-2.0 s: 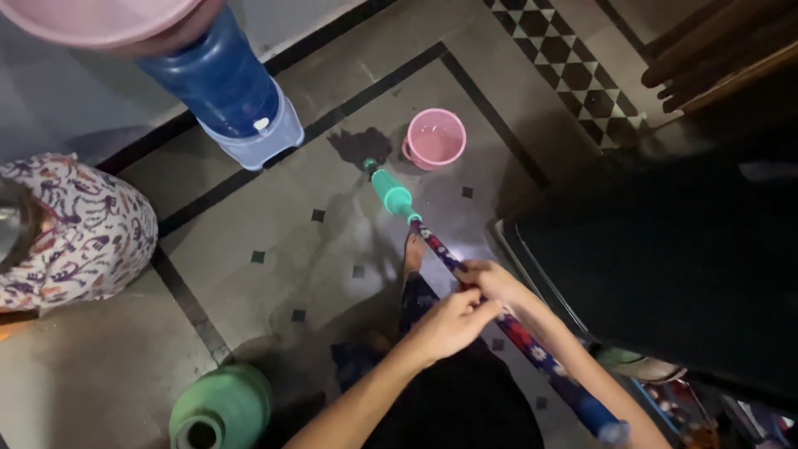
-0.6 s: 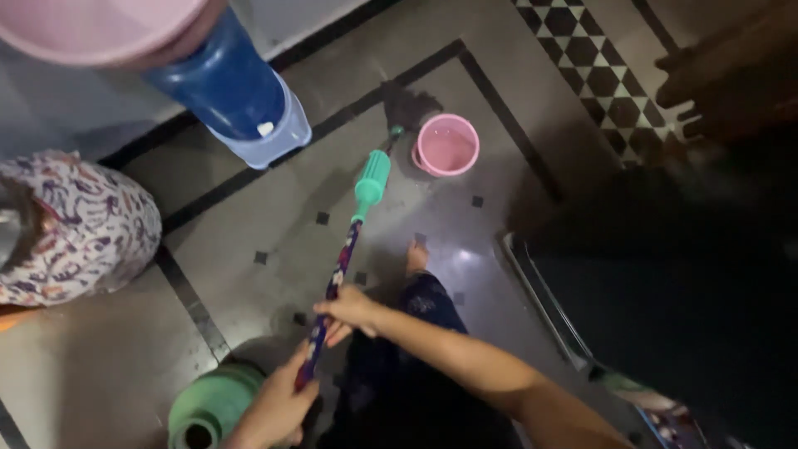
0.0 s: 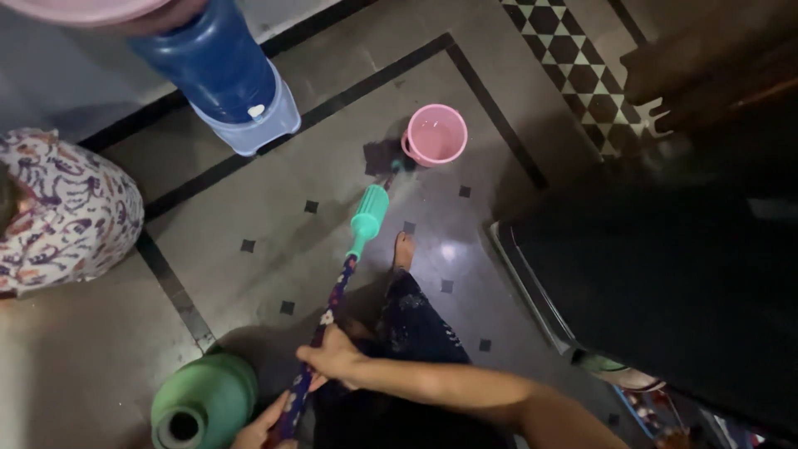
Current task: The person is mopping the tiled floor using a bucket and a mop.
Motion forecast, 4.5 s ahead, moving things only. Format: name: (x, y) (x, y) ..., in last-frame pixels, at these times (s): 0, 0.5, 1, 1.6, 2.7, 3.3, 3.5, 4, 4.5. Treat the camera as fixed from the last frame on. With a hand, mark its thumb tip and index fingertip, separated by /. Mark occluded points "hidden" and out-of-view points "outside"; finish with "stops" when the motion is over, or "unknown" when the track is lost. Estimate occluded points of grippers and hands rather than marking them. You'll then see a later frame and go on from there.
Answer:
mop with floral handle and green wringer: (353, 256) (388, 81) (411, 2) (306, 151) outside outside outside (452, 19) outside
left hand: (288, 439)/(287, 394) (367, 172)/(371, 164) (389, 101)/(388, 103) (262, 298)/(256, 278) outside outside (474, 21)/(470, 17) (434, 116)/(433, 113) (483, 33)/(476, 40)
right hand: (297, 351)/(302, 354) (354, 146)/(357, 153) (400, 95)/(394, 106) (302, 226)/(304, 236) outside outside (453, 32)/(456, 33) (417, 96)/(416, 89) (498, 18)/(495, 22)

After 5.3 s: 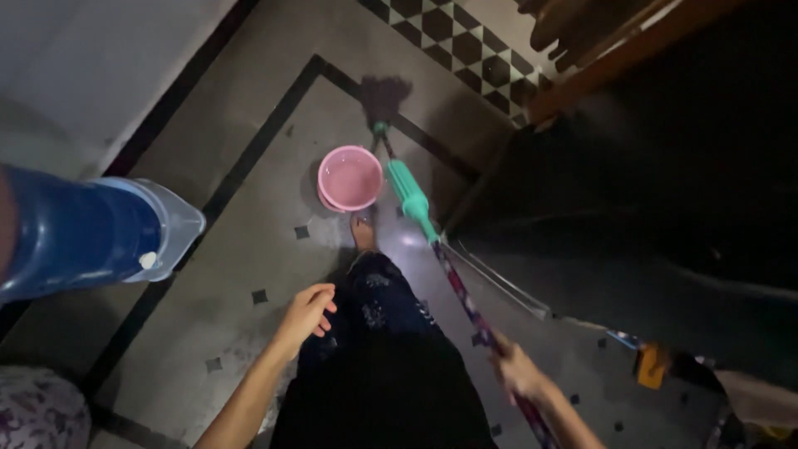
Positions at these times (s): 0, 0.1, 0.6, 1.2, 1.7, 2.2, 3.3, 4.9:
mop with floral handle and green wringer: (435, 243) (442, 283) (423, 91) (425, 36) (431, 247) (414, 126) (344, 248) (386, 242)
left hand: (327, 292)/(334, 287) (332, 308)/(339, 306) (306, 270)/(309, 269) (260, 312)/(252, 317) (384, 291)/(382, 280) (420, 182)/(418, 189) unknown
right hand: (486, 351)/(484, 330) (498, 395)/(499, 375) (456, 161)/(457, 153) (439, 101)/(436, 103) (462, 356)/(464, 334) (406, 201)/(401, 200) (319, 276)/(330, 271) (355, 262)/(374, 251)

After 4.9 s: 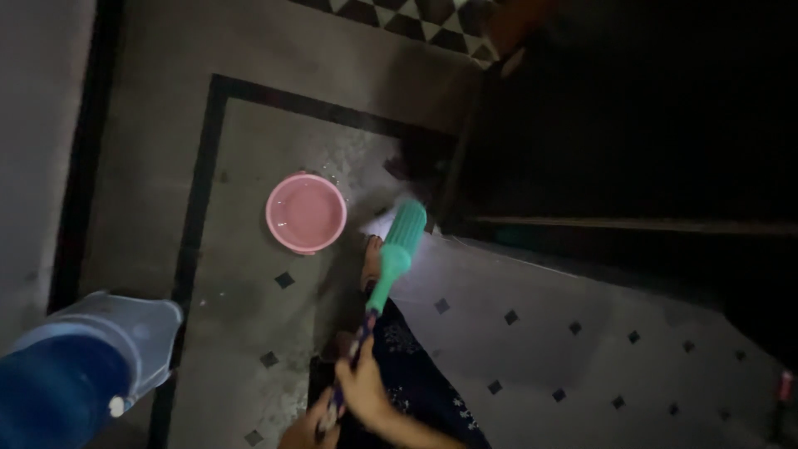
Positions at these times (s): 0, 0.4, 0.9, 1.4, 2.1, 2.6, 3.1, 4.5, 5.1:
mop with floral handle and green wringer: (373, 312) (424, 115) (378, 157) (329, 378) (409, 226) (262, 216) (381, 198) (287, 195) (291, 252)
right hand: (344, 357)/(363, 327) (399, 150)/(412, 145) (351, 201)/(376, 174) (296, 448)/(335, 394) (383, 271)/(396, 255) (274, 271)/(277, 242) (365, 239)/(372, 218) (286, 230)/(296, 206) (280, 293)/(308, 263)

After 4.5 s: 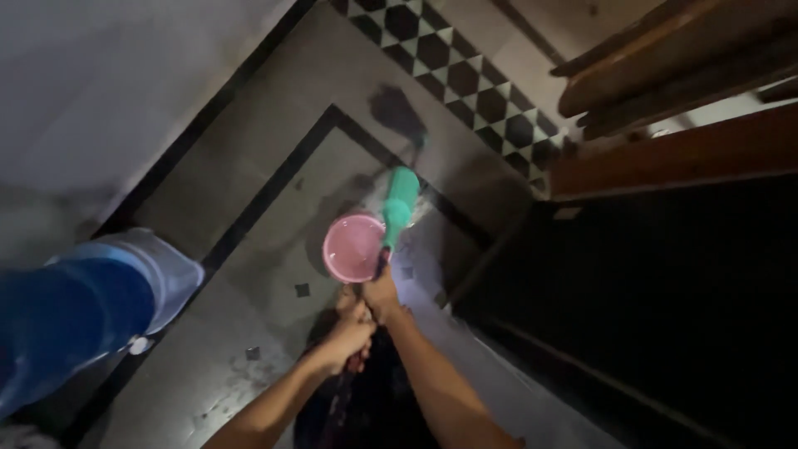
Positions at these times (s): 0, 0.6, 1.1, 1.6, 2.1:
mop with floral handle and green wringer: (387, 248) (370, 291) (266, 342) (317, 363) (435, 343)
left hand: (372, 324)/(375, 313) (349, 366)/(351, 349) (275, 441)/(269, 418) (350, 411)/(357, 437) (467, 407)/(469, 407)
right hand: (367, 269)/(379, 253) (342, 316)/(368, 300) (260, 399)/(280, 344) (319, 380)/(327, 382) (430, 345)/(432, 347)

